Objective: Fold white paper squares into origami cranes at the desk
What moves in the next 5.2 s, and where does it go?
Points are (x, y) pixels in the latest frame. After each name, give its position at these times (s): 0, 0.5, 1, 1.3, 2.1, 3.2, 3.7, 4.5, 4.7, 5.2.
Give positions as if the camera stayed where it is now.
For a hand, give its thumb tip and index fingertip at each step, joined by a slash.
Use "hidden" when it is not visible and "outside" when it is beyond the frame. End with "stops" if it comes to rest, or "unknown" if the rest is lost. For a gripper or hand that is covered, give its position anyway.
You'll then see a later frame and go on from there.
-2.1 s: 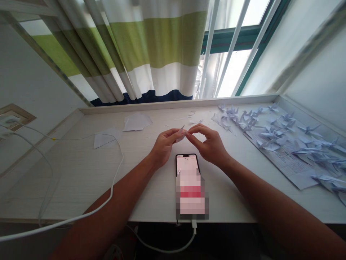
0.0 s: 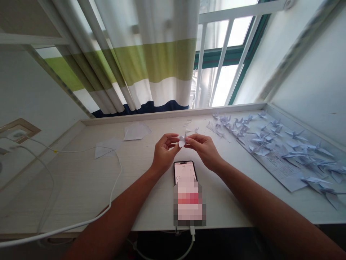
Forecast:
white origami crane: (182, 142) (193, 133) (223, 127) (236, 119) (240, 109) hidden hidden hidden hidden hidden
white paper square: (136, 131) (136, 131) (136, 131) (136, 131) (136, 131) (136, 131) (133, 134) (145, 117) (170, 121) (182, 130)
left hand: (185, 144)/(178, 136) (188, 135)/(191, 131) (225, 126)/(221, 129) (235, 121)/(232, 124) (240, 111)/(240, 112) (139, 139)/(141, 133) (134, 141)/(136, 141) (135, 120)/(137, 124) (162, 122)/(161, 126) (177, 132)/(172, 127)
right hand: (184, 138)/(184, 141) (195, 131)/(194, 134) (225, 124)/(224, 128) (239, 117)/(236, 120) (242, 110)/(240, 108) (157, 142)/(151, 136) (137, 140)/(138, 139) (144, 116)/(151, 119) (173, 120)/(178, 123) (188, 130)/(190, 137)

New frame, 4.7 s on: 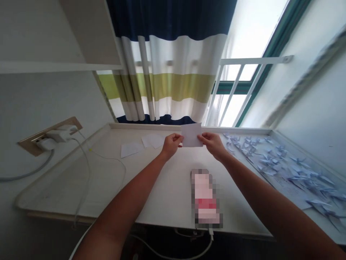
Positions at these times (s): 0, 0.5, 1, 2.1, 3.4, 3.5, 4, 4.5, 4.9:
white paper square: (191, 135) (198, 144) (209, 140) (199, 143) stops
white paper square: hidden hidden (184, 138) (153, 141) stops
left hand: (186, 136)/(183, 138) (195, 145)/(190, 140) (180, 137)/(176, 138) (195, 146)/(186, 146) (197, 148)/(193, 142) (196, 147)/(192, 140) (193, 146)/(189, 140) (192, 146)/(189, 135) (191, 145)/(190, 142)
right hand: (197, 135)/(198, 138) (205, 144)/(206, 151) (215, 141)/(212, 145) (209, 146)/(210, 144) (210, 147)/(207, 139) (210, 148)/(208, 139) (211, 146)/(210, 142) stops

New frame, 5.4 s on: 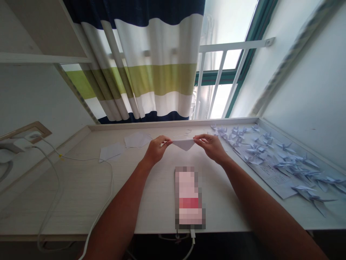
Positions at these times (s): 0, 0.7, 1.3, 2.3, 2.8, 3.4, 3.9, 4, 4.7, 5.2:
white paper square: (184, 144) (187, 144) (186, 154) (182, 158) (186, 158) (187, 160) (187, 159) (186, 158) (187, 154) (189, 158)
left hand: (173, 141)/(172, 142) (178, 140)/(176, 140) (180, 144)/(179, 148) (184, 147)/(185, 152) (189, 150)/(190, 152) (191, 153)/(190, 152) (191, 150)/(190, 152) stops
right hand: (193, 140)/(194, 140) (195, 138)/(196, 138) (185, 150)/(186, 151) (184, 145)/(183, 145) (188, 143)/(186, 144) (188, 144)/(188, 145) (190, 139)/(188, 142) (192, 137)/(188, 142) (187, 143)/(186, 147) (187, 142)/(188, 147)

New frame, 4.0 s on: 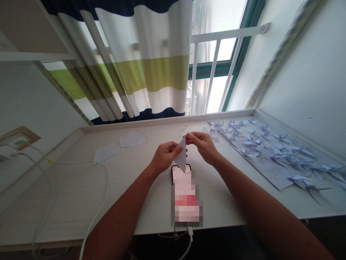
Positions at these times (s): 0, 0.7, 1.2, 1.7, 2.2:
white paper square: (181, 156) (182, 152) (184, 155) (186, 152) (184, 150)
left hand: (185, 147)/(184, 148) (183, 145)/(184, 147) (184, 145)/(184, 147) (175, 136)/(176, 139) (184, 145)/(182, 145)
right hand: (187, 134)/(183, 139) (181, 140)/(181, 144) (181, 139)/(183, 144) (184, 135)/(185, 140) (182, 138)/(184, 145)

